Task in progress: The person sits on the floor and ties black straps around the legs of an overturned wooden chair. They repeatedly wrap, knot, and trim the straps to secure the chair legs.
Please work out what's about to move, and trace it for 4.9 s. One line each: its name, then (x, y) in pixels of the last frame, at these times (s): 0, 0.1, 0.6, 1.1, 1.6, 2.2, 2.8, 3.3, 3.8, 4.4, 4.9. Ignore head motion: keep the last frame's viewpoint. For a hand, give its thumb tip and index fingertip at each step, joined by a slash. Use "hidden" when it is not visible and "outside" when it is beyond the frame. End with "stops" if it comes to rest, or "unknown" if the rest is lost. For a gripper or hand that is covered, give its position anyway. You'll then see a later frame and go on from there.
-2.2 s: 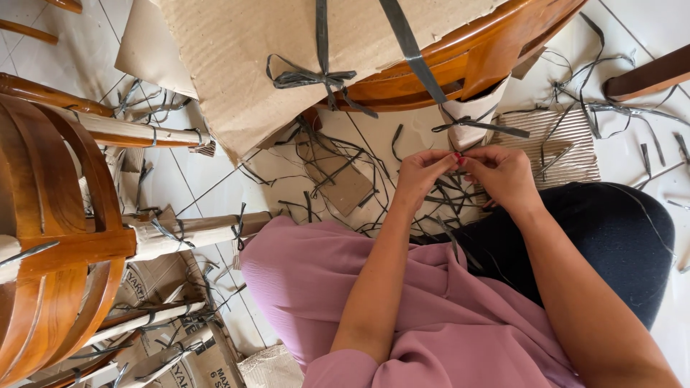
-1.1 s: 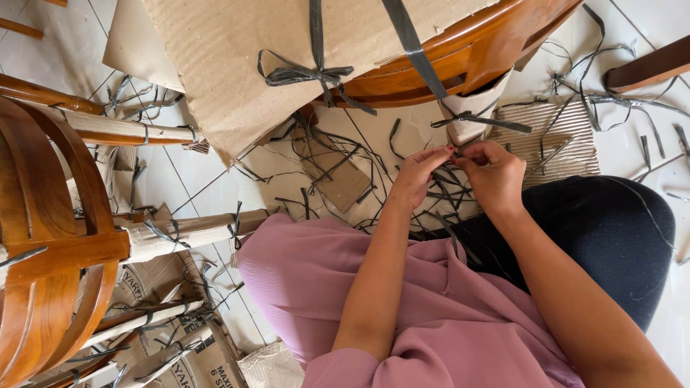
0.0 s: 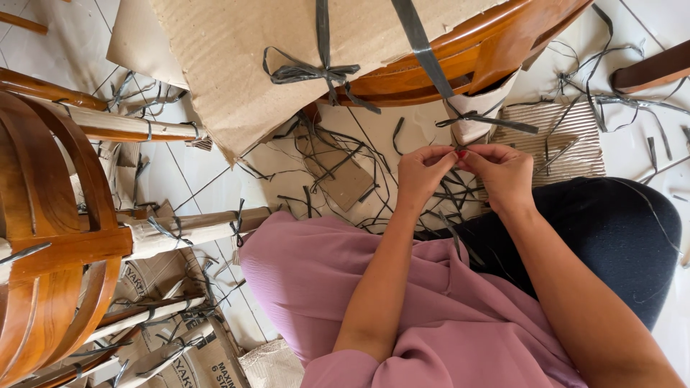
black plastic strap: (457, 154) (457, 154) (460, 154) (461, 156) (462, 170) (435, 175) (435, 199) (420, 188) (423, 178) (431, 191) (438, 181)
left hand: (458, 152)/(453, 148) (456, 152)/(454, 148) (457, 156)/(452, 149) (459, 151)/(456, 152) (437, 143)/(442, 143) (411, 190)/(414, 173) (426, 202)/(431, 197) (406, 175)/(404, 177) (419, 178)/(422, 182) (427, 192)/(428, 192) (438, 202)/(438, 178)
right hand: (461, 151)/(466, 146) (461, 152)/(468, 145) (461, 153)/(471, 144) (463, 156)/(469, 152) (478, 166)/(480, 165) (452, 185)/(452, 172) (442, 188)/(447, 176) (434, 197)/(432, 191) (426, 175)/(420, 174) (418, 191)/(412, 191) (435, 182)/(432, 176)

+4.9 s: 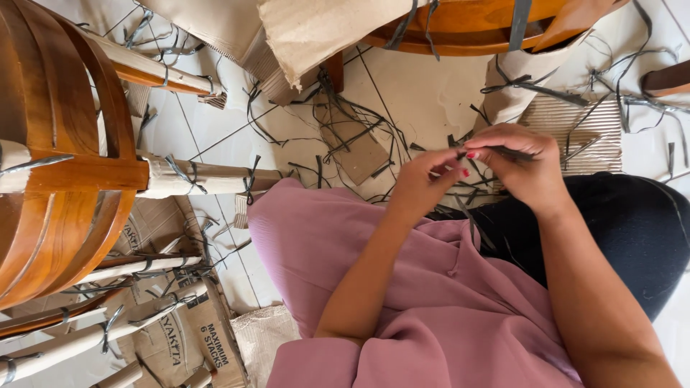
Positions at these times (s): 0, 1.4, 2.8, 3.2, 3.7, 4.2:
black plastic strap: (470, 152) (506, 123) (489, 123) (479, 135) (472, 140) (441, 129)
left hand: (465, 175)/(467, 151) (462, 157)/(464, 148) (471, 111)/(465, 105) (450, 130)/(462, 129) (455, 133)/(463, 126) (426, 125)/(432, 120)
right hand: (469, 151)/(467, 144) (555, 99)/(552, 90) (520, 103)/(516, 106) (515, 132)/(512, 132) (475, 149)/(501, 142) (439, 138)/(465, 126)

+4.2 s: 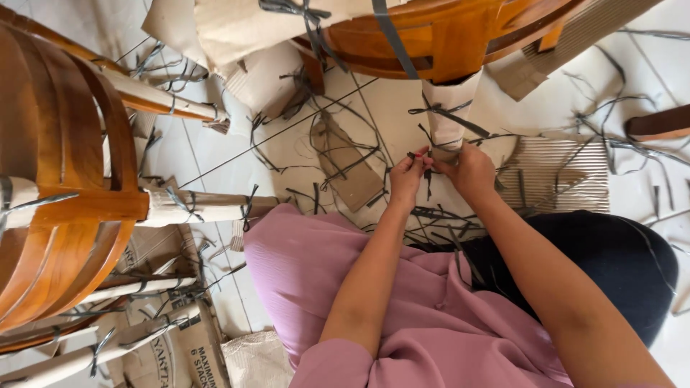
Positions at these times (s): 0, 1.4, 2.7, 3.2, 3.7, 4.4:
left hand: (420, 153)/(427, 149) (437, 170)/(444, 171) (426, 164)/(415, 154) (436, 170)/(435, 172) (417, 153)/(420, 156) (421, 147)/(421, 149)
right hand: (432, 167)/(457, 156) (439, 178)/(440, 178) (447, 172)/(442, 173) (442, 173)/(438, 172) (444, 171)/(445, 170) (450, 174)/(450, 172)

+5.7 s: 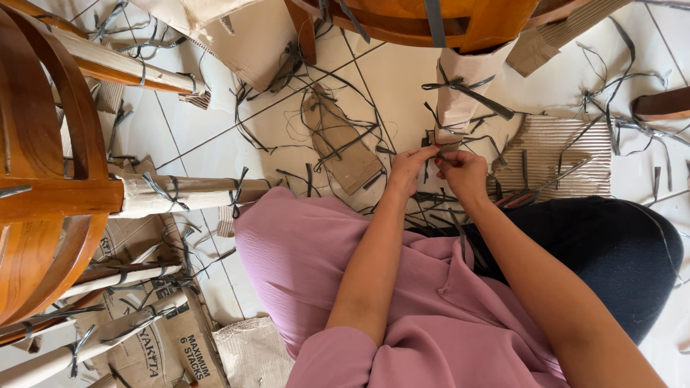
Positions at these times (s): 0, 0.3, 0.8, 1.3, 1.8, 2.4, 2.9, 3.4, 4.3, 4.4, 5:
left hand: (442, 145)/(432, 146) (442, 144)/(435, 147) (441, 149)/(433, 146) (438, 150)/(434, 148) (431, 152)/(431, 147) (430, 151)/(418, 145) (432, 153)/(424, 148) (441, 153)/(433, 144) (421, 138)/(407, 126) (409, 148)/(401, 127) (408, 200)/(408, 188)
right hand: (439, 162)/(440, 158) (446, 154)/(446, 152) (439, 157)/(439, 150) (442, 150)/(446, 148) (441, 152)/(442, 151) (439, 151)/(441, 151) (438, 154)/(438, 152) (436, 153)/(436, 153) (458, 168)/(458, 164) (455, 180)/(456, 176) (414, 197)/(408, 174)

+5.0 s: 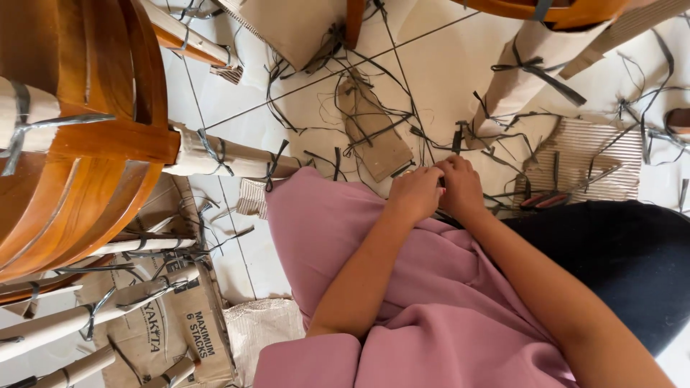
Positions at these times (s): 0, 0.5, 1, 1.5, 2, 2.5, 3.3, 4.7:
wooden chair with cardboard-covered seat: (517, 11) (517, 11) (517, 11) (517, 11) (517, 11) (517, 11) (517, 11) outside
black plastic strap: (442, 181) (439, 180) (458, 156) (435, 182) (443, 163) (459, 148) (494, 145) (438, 151)
left hand: (442, 190)/(440, 178) (426, 186)/(426, 172) (432, 151)/(443, 154) (417, 170)/(410, 153) (433, 156)/(436, 159) (408, 136)/(416, 144) (425, 154)/(436, 165) (440, 137)/(419, 108)
right hand: (441, 190)/(437, 167) (446, 170)/(452, 158) (496, 138)/(499, 136) (463, 197)/(466, 196) (453, 171)/(451, 165) (507, 159)/(502, 172) (581, 118)/(553, 126) (431, 140)/(436, 135)

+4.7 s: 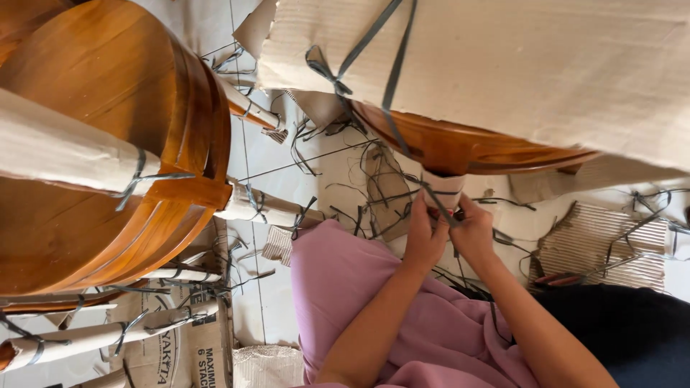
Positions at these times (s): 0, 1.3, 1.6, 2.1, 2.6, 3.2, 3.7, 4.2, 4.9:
wooden chair with cardboard-covered seat: (464, 97) (409, 102) (403, 107) (401, 105) (391, 121) (400, 121) stops
corrugated cardboard strip: (582, 178) (582, 178) (599, 201) (525, 237) (567, 283) (555, 232) (541, 212) (532, 217) (506, 212)
black plastic strap: hidden hidden hidden outside outside outside outside outside (649, 196)
left hand: (448, 207)/(431, 180) (505, 221)/(480, 209) (487, 234)/(474, 229) (460, 259)/(449, 240) (535, 288)/(540, 263) (529, 246)/(522, 229) (518, 203)/(490, 237) (502, 176)/(503, 163) (478, 184)/(485, 165)
right hand: (442, 208)/(447, 204) (533, 174)/(551, 165) (530, 180)/(545, 176) (516, 192)/(540, 172) (524, 228)/(527, 206) (586, 211)/(594, 206) (572, 188)/(604, 195) (564, 197)/(573, 170) outside

